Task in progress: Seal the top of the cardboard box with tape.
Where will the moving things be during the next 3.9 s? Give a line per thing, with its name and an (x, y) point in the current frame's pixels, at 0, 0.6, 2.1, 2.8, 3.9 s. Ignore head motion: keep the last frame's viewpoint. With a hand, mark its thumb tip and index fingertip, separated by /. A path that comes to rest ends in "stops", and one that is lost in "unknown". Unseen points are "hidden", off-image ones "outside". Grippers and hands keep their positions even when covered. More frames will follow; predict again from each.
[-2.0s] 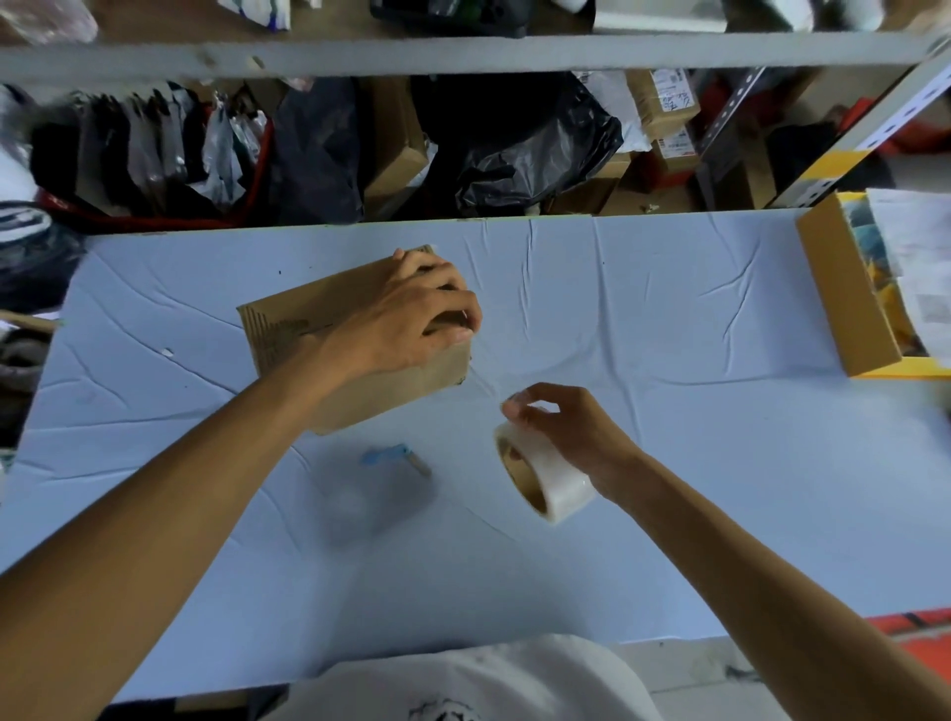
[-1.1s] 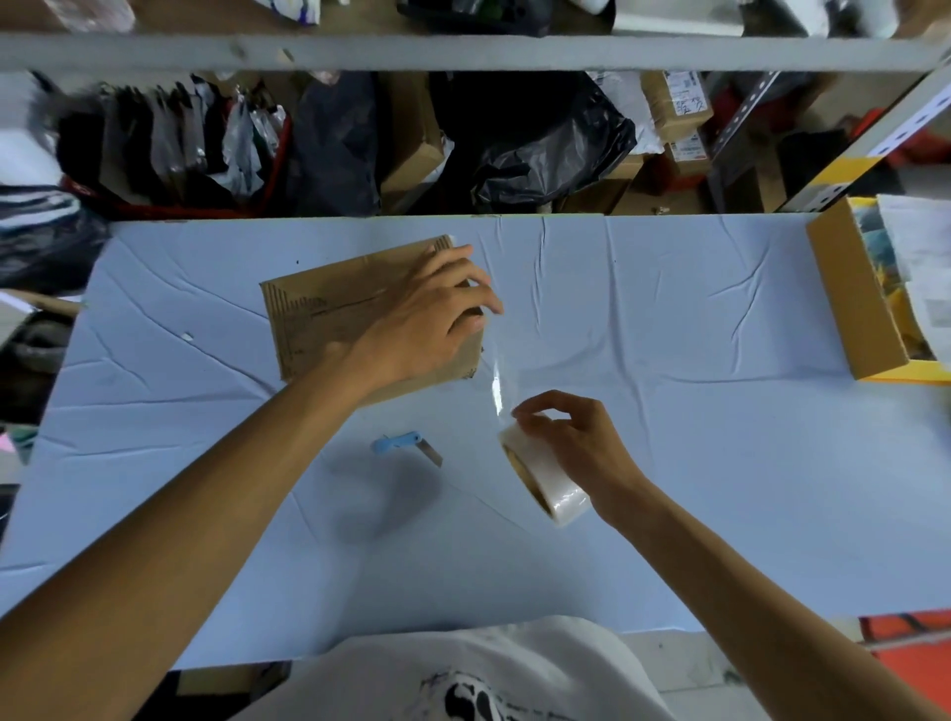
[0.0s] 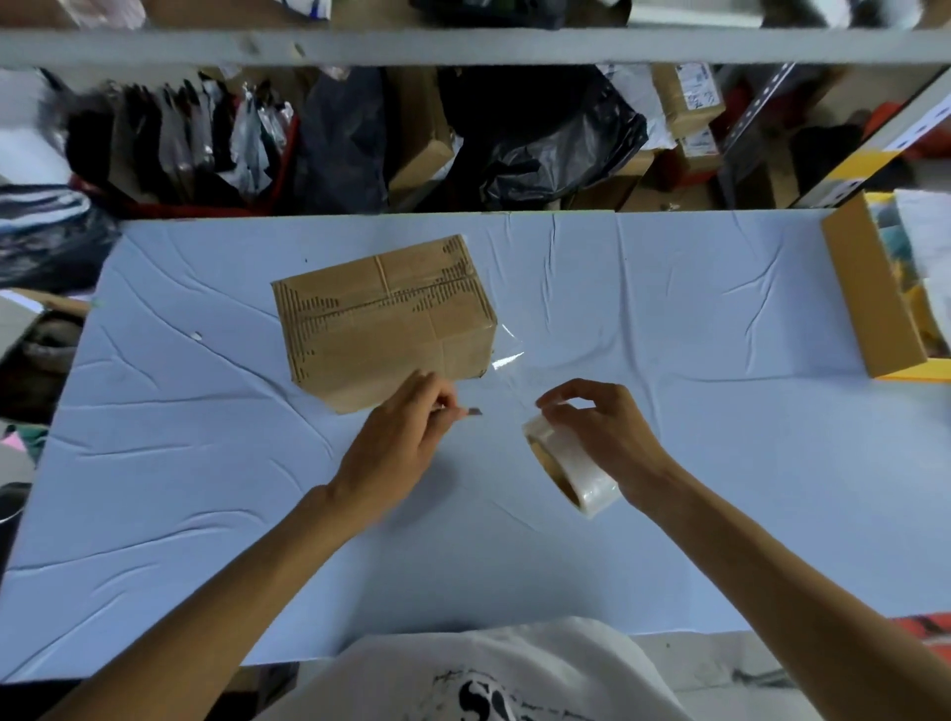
roll of clear tape: (571, 465) (594, 474) (620, 491) (597, 502) (579, 420)
small blue cutter knife: (450, 409) (471, 325) (481, 348) (462, 355) (448, 442)
left hand: (459, 405)/(446, 413) (485, 318)/(478, 329) (496, 354)/(480, 356) (484, 344)/(463, 351) (463, 438)/(444, 426)
right hand: (550, 407)/(538, 407) (554, 413)/(540, 412) (565, 430)/(549, 438) (557, 447)/(554, 460) (546, 450)/(542, 377)

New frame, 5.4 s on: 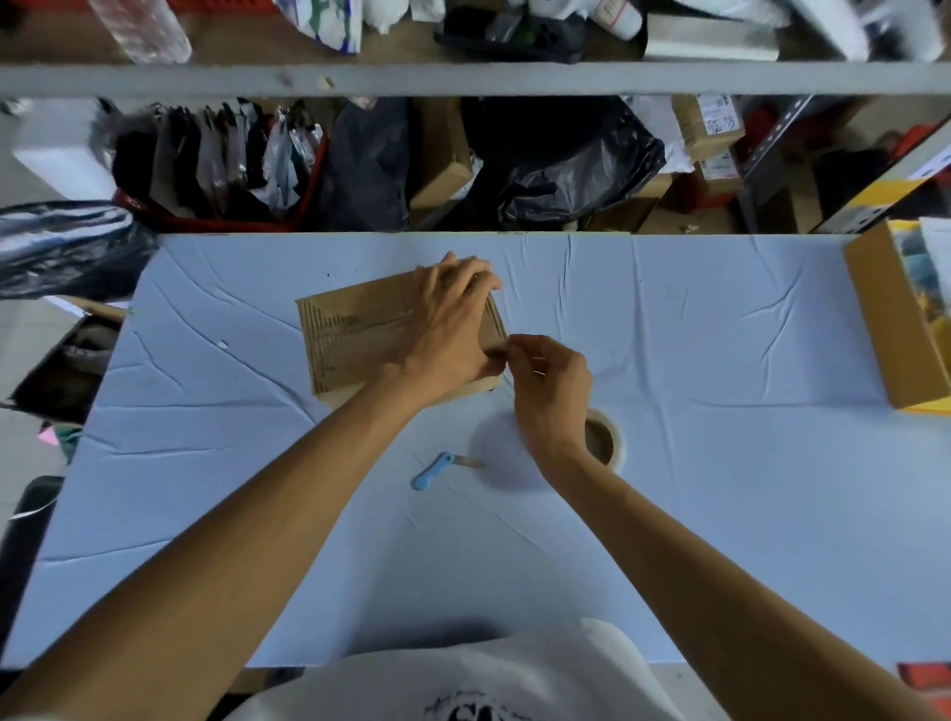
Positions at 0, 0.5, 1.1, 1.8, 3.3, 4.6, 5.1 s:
brown cardboard box: (395, 336) (407, 347) (417, 331) (404, 351) (412, 358) stops
roll of clear tape: (591, 442) (591, 442) (591, 442) (591, 442) (558, 302) (573, 358) (580, 404)
left hand: (511, 354)/(494, 285) (465, 363)/(472, 260) (378, 288)/(379, 213) (449, 374)/(415, 278) (514, 249)/(505, 264) (474, 184)/(444, 185) (459, 206)/(438, 213)
right hand: (515, 345)/(505, 342) (493, 333)/(501, 329) (429, 402)/(452, 321) (461, 356)/(482, 301) (567, 356)/(563, 316) (522, 329)/(547, 338) (541, 343)/(574, 376)

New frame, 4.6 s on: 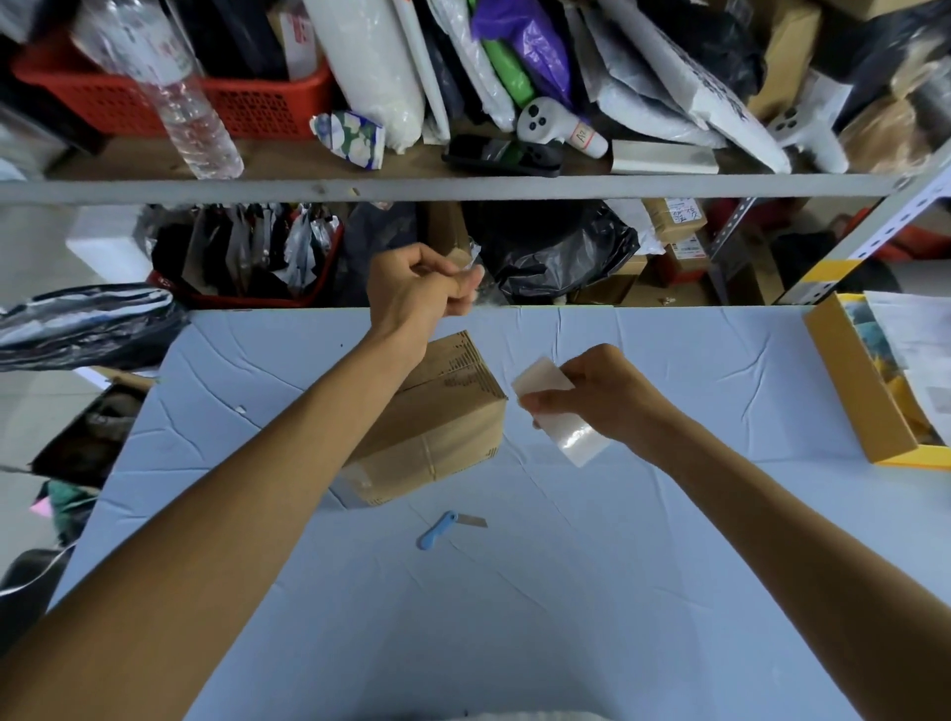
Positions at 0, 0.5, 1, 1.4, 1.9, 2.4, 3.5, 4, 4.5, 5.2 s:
brown cardboard box: (423, 422) (423, 422) (423, 422) (423, 422) (423, 422) (413, 416) (414, 431) (407, 403) (407, 389) (410, 387)
roll of clear tape: (562, 412) (570, 453) (552, 463) (547, 453) (543, 456) (543, 455) (543, 453) (540, 445) (542, 465) (564, 523)
left hand: (478, 274)/(453, 275) (464, 290)/(447, 296) (470, 304)/(456, 312) (464, 303)/(451, 308) (463, 309)/(449, 315) (469, 319)/(454, 313) (476, 314)/(472, 299) (481, 404)/(501, 361) (473, 392)/(499, 363) (472, 396)/(500, 376)
right hand: (520, 392)/(542, 399) (537, 404)/(567, 433) (522, 396)/(555, 428) (518, 392)/(556, 416) (514, 401)/(560, 416) (516, 399)/(562, 416) (509, 393)/(550, 416) (519, 396)/(552, 423) (517, 402)/(523, 396) (523, 456)/(524, 472)

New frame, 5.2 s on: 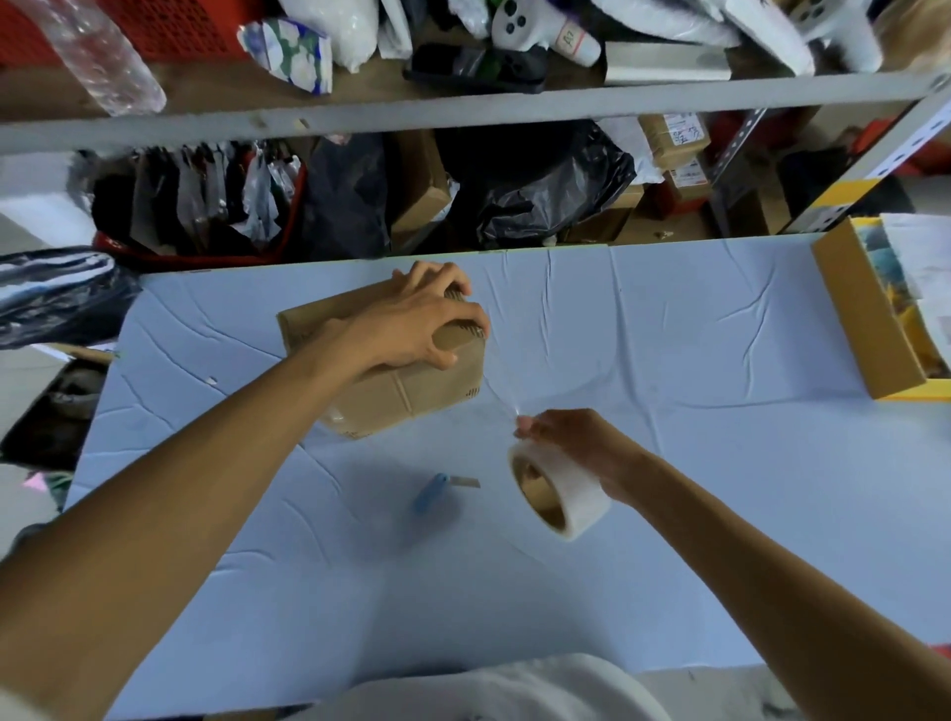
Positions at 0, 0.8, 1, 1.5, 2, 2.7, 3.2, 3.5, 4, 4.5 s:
roll of clear tape: (559, 486) (554, 475) (557, 481) (556, 475) (551, 472) (559, 473) (610, 440) (595, 448) (585, 457) (573, 452)
small blue cutter knife: (438, 488) (438, 488) (448, 488) (437, 410) (468, 374) (475, 368) (482, 374) (474, 374) (486, 374) (490, 377)
left hand: (454, 358)/(484, 334) (458, 469)/(461, 450) (456, 480)/(444, 471) (458, 401)/(452, 405) (478, 363)/(459, 375) (471, 362)/(465, 375) (479, 358)/(475, 367) (482, 372)/(470, 381) (492, 366)/(483, 380) (490, 369)/(483, 374)
right hand: (513, 420)/(515, 435) (509, 416)/(520, 422) (513, 418)/(525, 424) (514, 417)/(523, 423) (508, 410)/(519, 419) (514, 411)/(523, 420) (548, 407)/(553, 410) (538, 402)/(547, 411) (526, 408)/(537, 417) (518, 409)/(522, 417)

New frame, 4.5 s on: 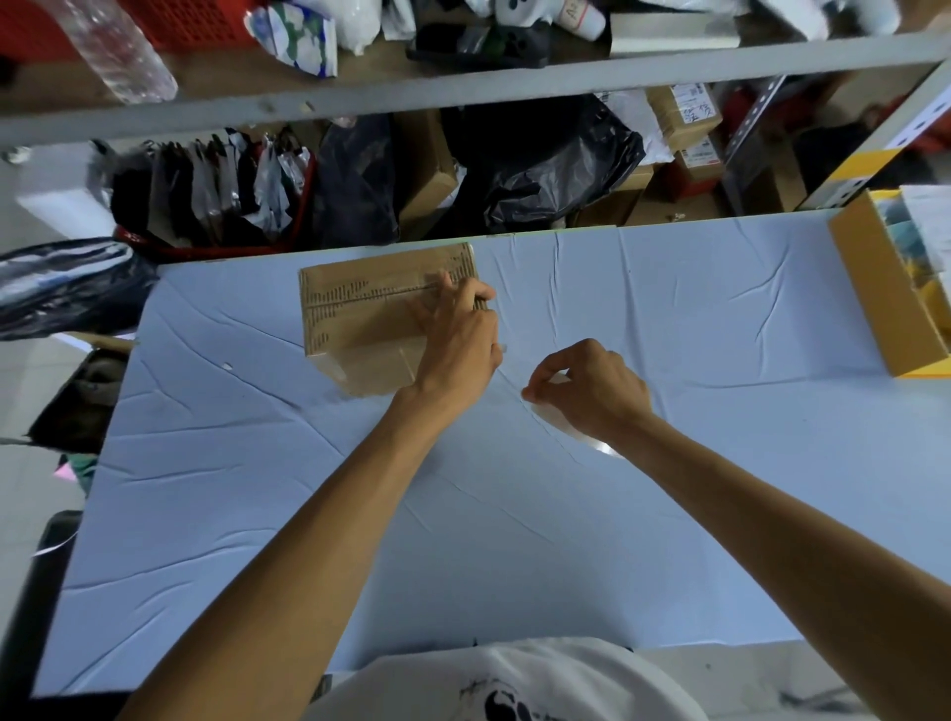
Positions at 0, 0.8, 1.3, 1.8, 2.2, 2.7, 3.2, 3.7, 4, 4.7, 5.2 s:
roll of clear tape: (580, 422) (596, 418) (613, 460) (589, 423) (583, 431) stops
small blue cutter knife: (496, 349) (483, 345) (476, 327) (461, 390) (463, 459) (449, 475) stops
left hand: (497, 344)/(490, 349) (497, 346)/(487, 348) (495, 326)/(481, 329) (488, 388)/(472, 389) (470, 464)/(449, 450) (478, 307)/(479, 277) (477, 333)/(488, 311) (482, 339)/(491, 305) (482, 327)/(485, 313) (469, 336)/(474, 267) (375, 290)/(355, 246)
right hand: (524, 383)/(529, 390) (554, 369)/(553, 383) (565, 450)/(554, 438) (556, 446)/(565, 393) (562, 466)/(551, 403) (496, 332)/(502, 322) (491, 352)/(503, 328) (491, 351)/(504, 337) (481, 340)/(502, 323) (466, 321)/(461, 340) (465, 311)/(494, 311)

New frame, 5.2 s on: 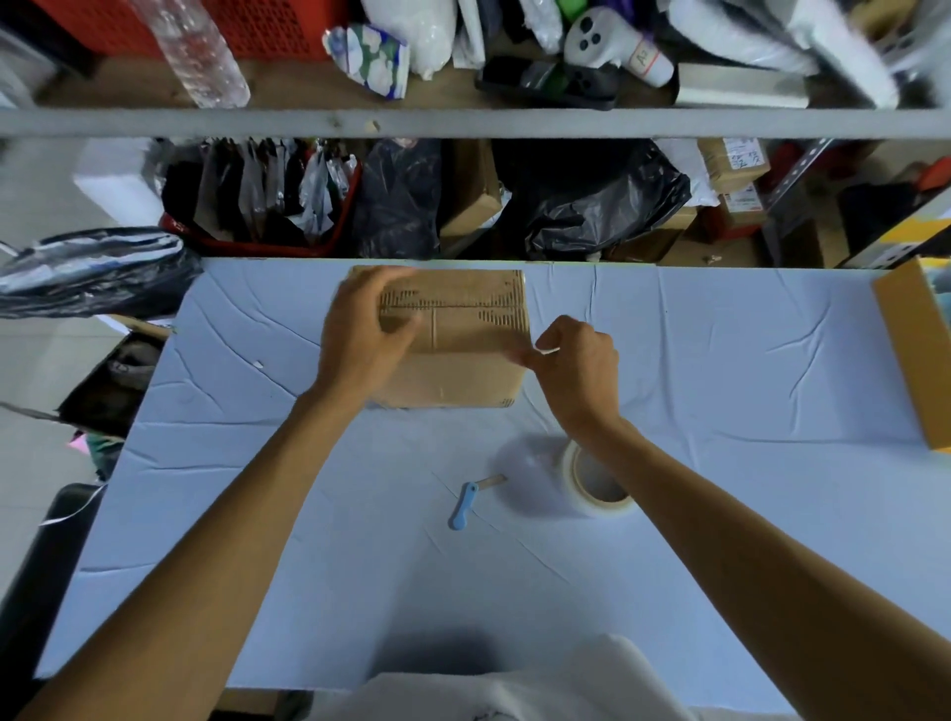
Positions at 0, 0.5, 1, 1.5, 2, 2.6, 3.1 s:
brown cardboard box: (441, 336) (461, 343) (466, 360) (476, 376) (464, 328) (466, 322) (470, 341)
left hand: (423, 314)/(408, 269) (407, 345)/(381, 310) (410, 369)/(382, 321) (397, 353)/(385, 360) (391, 377)/(373, 327) (393, 358)/(372, 330) (413, 382)/(386, 362)
right hand: (508, 343)/(536, 345) (533, 346)/(549, 326) (542, 362)/(557, 331) (559, 354)/(570, 359) (553, 355)/(558, 314) (541, 347)/(563, 323) (523, 377)/(556, 360)

